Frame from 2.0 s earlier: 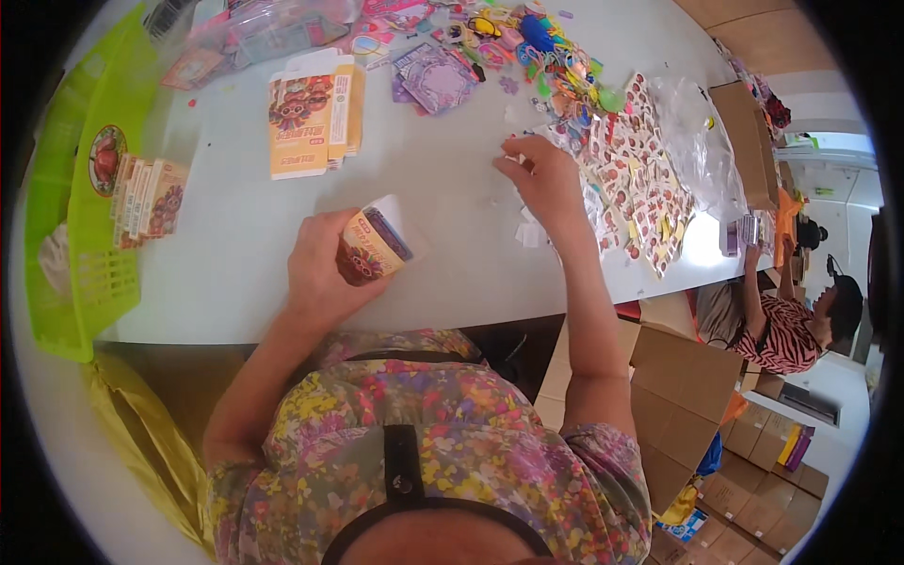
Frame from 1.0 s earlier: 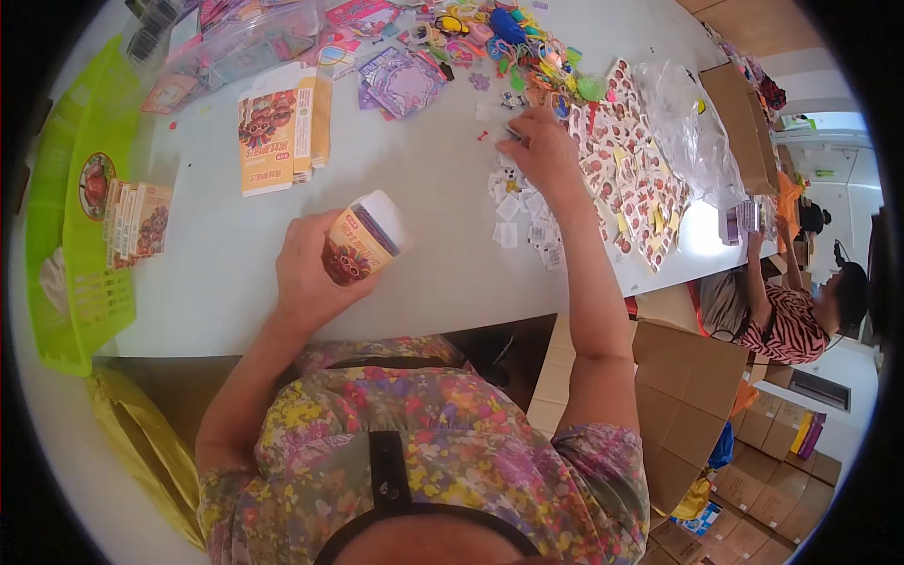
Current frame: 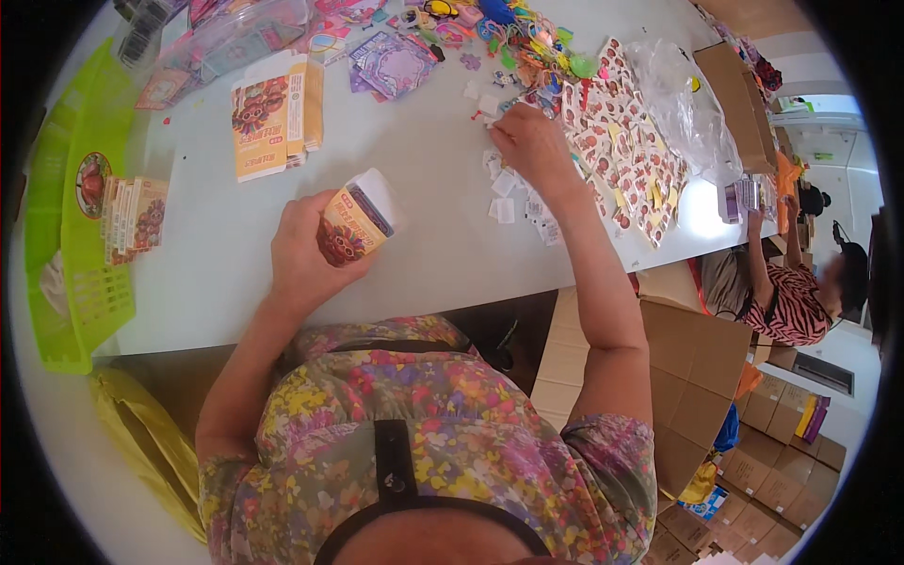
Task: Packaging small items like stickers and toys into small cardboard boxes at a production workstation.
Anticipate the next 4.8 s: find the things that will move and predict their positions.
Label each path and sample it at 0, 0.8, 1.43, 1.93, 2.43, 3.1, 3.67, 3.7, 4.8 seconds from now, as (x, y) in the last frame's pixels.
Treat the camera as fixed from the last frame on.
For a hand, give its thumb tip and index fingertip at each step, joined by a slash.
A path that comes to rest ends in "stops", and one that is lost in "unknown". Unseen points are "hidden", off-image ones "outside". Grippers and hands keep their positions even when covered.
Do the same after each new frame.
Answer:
orange printed cardboard box: (352, 225) (350, 225) (351, 224) (394, 212) (403, 230) (391, 203) (383, 189) (386, 190) (362, 208)
purple card packet: (370, 209) (369, 210) (371, 208) (415, 198) hidden hidden hidden hidden hidden
small white label: hidden hidden (500, 201) (426, 189) (418, 190) (411, 191) (412, 179) (414, 179) hidden
small cartoon sticker: hidden hidden hidden hidden hidden (619, 181) (603, 143) (571, 143) hidden
left hand: (366, 250)/(337, 193) (362, 249)/(334, 194) (366, 246)/(338, 192) (386, 238)/(372, 181) (414, 248)/(400, 191) (410, 235)/(383, 165) (395, 220)/(362, 156) (396, 220)/(365, 156) (382, 232)/(346, 165)
right hand: (496, 129)/(500, 128) (499, 133)/(503, 133) (502, 212)/(508, 211) (443, 202)/(436, 190) (446, 228)/(437, 223) (616, 185)/(623, 182) (614, 138)/(608, 134) (590, 143)/(586, 137) (586, 68)/(578, 52)

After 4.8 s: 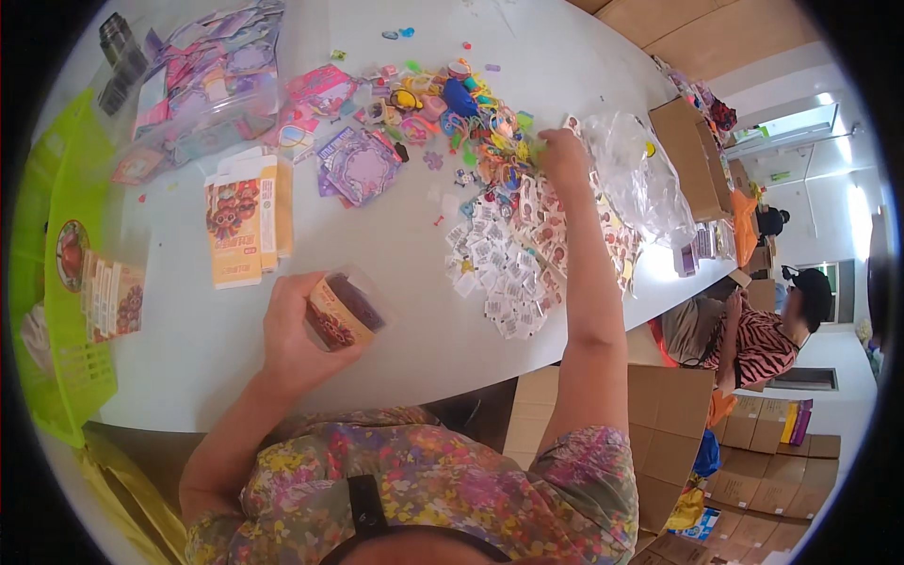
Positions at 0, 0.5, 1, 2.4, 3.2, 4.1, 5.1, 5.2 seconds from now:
orange printed cardboard box: (340, 314) (358, 282) (331, 315) (323, 309) (337, 291) (291, 318) (267, 315) (280, 314)
green plastic toy: (537, 148) (440, 228) hidden hidden hidden hidden hidden hidden
small colorful trinket: hidden hidden hidden (526, 161) (463, 168) hidden hidden hidden
left hand: (358, 334)/(325, 275) (371, 311)/(336, 248) (361, 327)/(323, 280) (356, 329)/(304, 264) (363, 317)/(316, 254) (343, 316)/(280, 270) (318, 316)/(250, 265) (329, 322)/(262, 270)
right hand: (547, 151)/(540, 135) (454, 202)/(453, 178) (363, 311)/(358, 298) (531, 158)/(532, 155) (477, 162)/(467, 147) (328, 315)/(314, 301) (369, 284)/(360, 264) (382, 255)/(376, 229)

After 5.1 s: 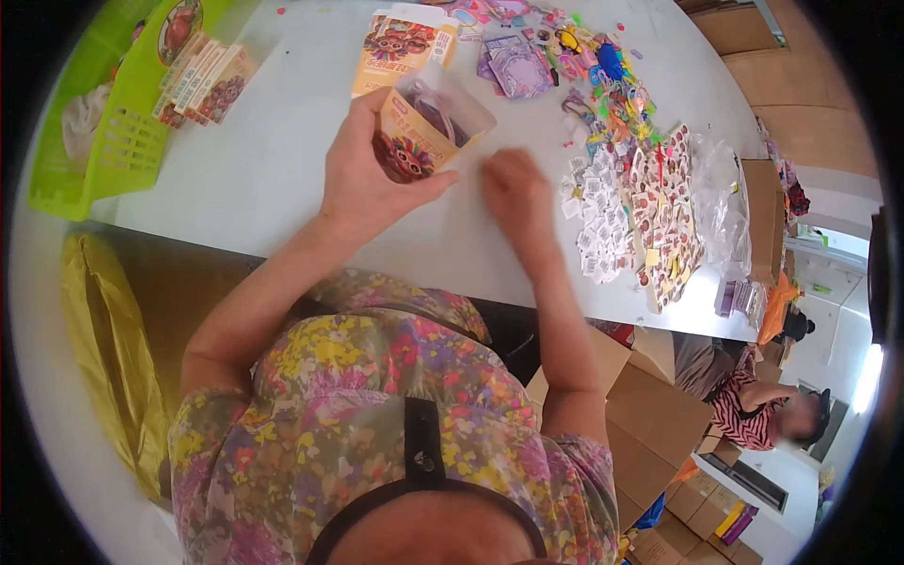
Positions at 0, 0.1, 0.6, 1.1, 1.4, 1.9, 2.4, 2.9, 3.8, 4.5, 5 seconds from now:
orange printed cardboard box: (417, 137) (427, 145) (442, 232) (415, 248) (416, 256) (413, 258) (416, 255) (242, 66) (242, 82) stops
orange printed cardboard box: (398, 51) (398, 51) (398, 51) (398, 51) (398, 51) (398, 51) (398, 51) (403, 57) (394, 173) (437, 233) (440, 267)
left hand: (451, 172)/(401, 95) (457, 184)/(408, 107) (435, 243)/(433, 186) (408, 262)/(404, 198) (409, 253)/(412, 216) (411, 222)/(407, 211) (405, 261)/(405, 228) (244, 77)/(245, 54) (415, 225)/(468, 164) (431, 227)/(414, 173) (430, 230)/(430, 216)
right hand: (486, 178)/(487, 155) (516, 153)/(522, 128) (472, 206)/(468, 197) (449, 230)/(455, 209) (446, 233)/(447, 210) (448, 227)/(445, 218) (449, 246)/(441, 225) (432, 66)/(478, 24) (467, 170)/(468, 145) (471, 213)/(472, 193) (465, 237)/(462, 231)

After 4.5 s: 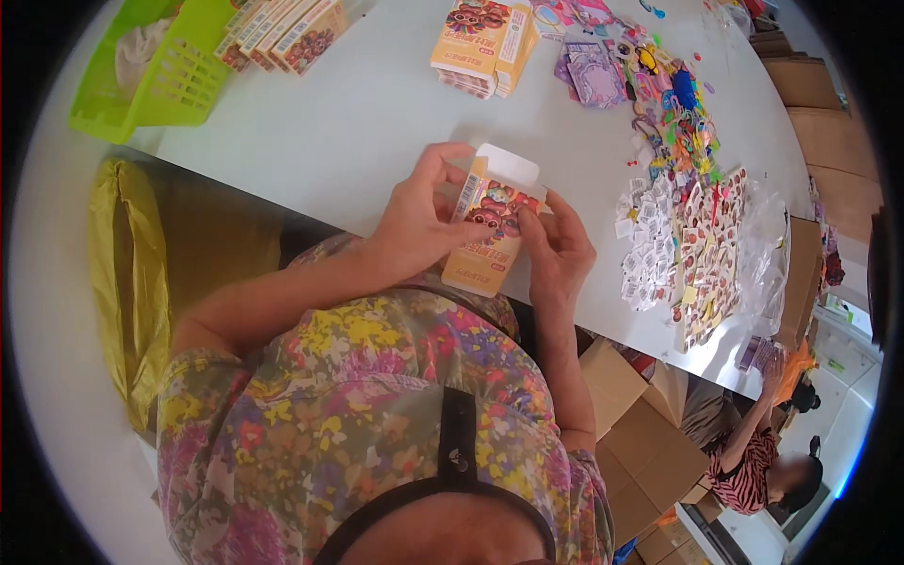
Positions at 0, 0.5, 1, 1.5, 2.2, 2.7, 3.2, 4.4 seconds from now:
orange printed cardboard box: (490, 229) (492, 264) (499, 274) (510, 270) (488, 193) (499, 207) (528, 201) (555, 191)
small cartoon sticker: hidden hidden hidden hidden (687, 240) (656, 209) (687, 224) (634, 211)
left hand: (483, 221)/(476, 162) (482, 224)/(484, 210) (489, 224)/(488, 216) (461, 232)/(481, 207) (475, 236)/(492, 138) (481, 250)/(508, 168) (499, 243)/(526, 167) (530, 220)/(547, 155)
right hand: (526, 215)/(530, 195) (516, 239)/(513, 232) (519, 250)/(516, 244) (537, 263)/(534, 248) (686, 239)/(695, 237) (648, 215)/(658, 198) (683, 217)/(685, 214) (641, 213)/(645, 193)

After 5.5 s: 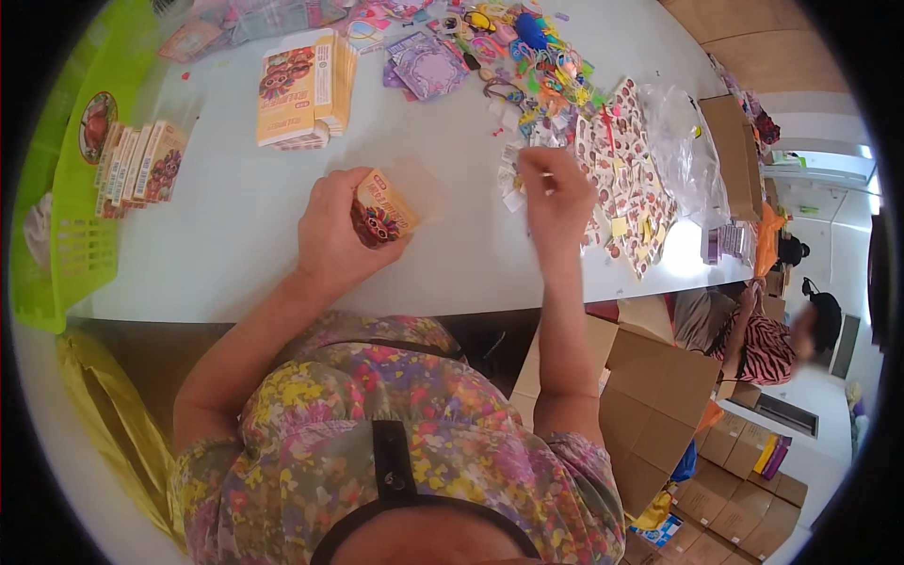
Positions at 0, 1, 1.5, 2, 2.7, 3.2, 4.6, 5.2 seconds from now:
orange printed cardboard box: (381, 210) (393, 209) (368, 194) (375, 189) (373, 205) (376, 211) (373, 189) (370, 193)
purple card packet: (427, 66) (427, 66) (428, 60) (459, 102) (397, 174) (399, 196) (394, 170) hidden
hair tie with green charm: hidden hidden hidden hidden hidden hidden (548, 78) (401, 161)
left hand: (400, 230)/(372, 176) (400, 232)/(378, 172) (389, 216)/(350, 158) (391, 217)/(349, 158) (392, 219)/(356, 168) (390, 228)/(364, 171) (386, 223)/(347, 164) (385, 210)/(352, 161)
right hand: (518, 166)/(519, 155) (434, 181)/(432, 174) (433, 90)/(447, 85) (522, 108)/(510, 105) (424, 184)/(421, 179) (531, 82)/(539, 85) (553, 85)/(546, 85) (422, 174)/(417, 157)

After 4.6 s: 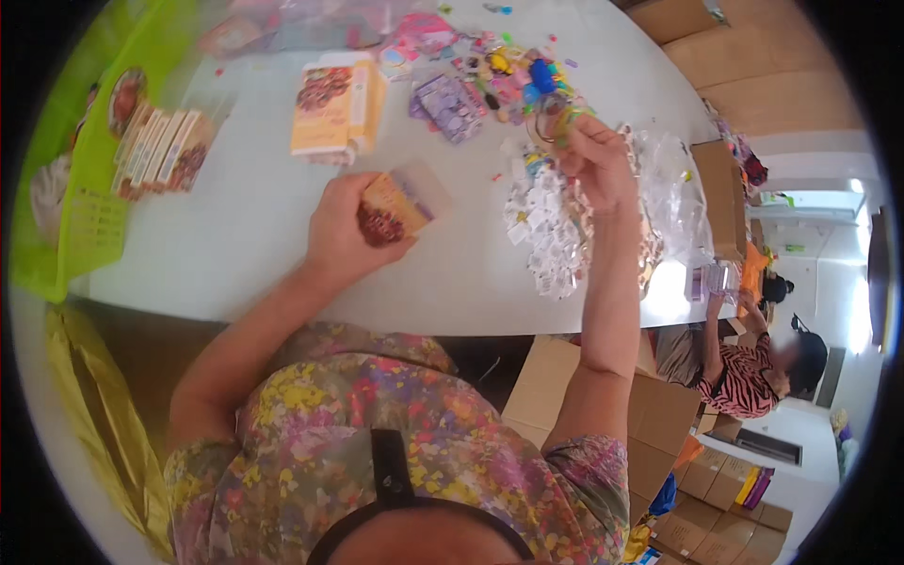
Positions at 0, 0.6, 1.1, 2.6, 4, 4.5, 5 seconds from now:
orange printed cardboard box: (390, 210) (386, 216) (387, 221) (395, 239) (388, 317) (199, 130) (193, 140)
orange printed cardboard box: (326, 105) (326, 105) (326, 105) (326, 105) (326, 105) (326, 105) (355, 111)
hair tie with green charm: (557, 123) (422, 188) (410, 205) hidden hidden hidden hidden
left hand: (398, 244)/(369, 185) (398, 232)/(375, 182) (400, 235)/(378, 183) (389, 244)/(367, 194) (379, 320)/(376, 293) (203, 142)/(204, 112) (236, 158)/(212, 113)
right hand: (560, 130)/(553, 129) (440, 202)/(437, 186) (430, 208)/(419, 194) (431, 215)/(439, 186) (417, 304)/(410, 280) (369, 125)/(394, 89) (392, 117)/(392, 102)

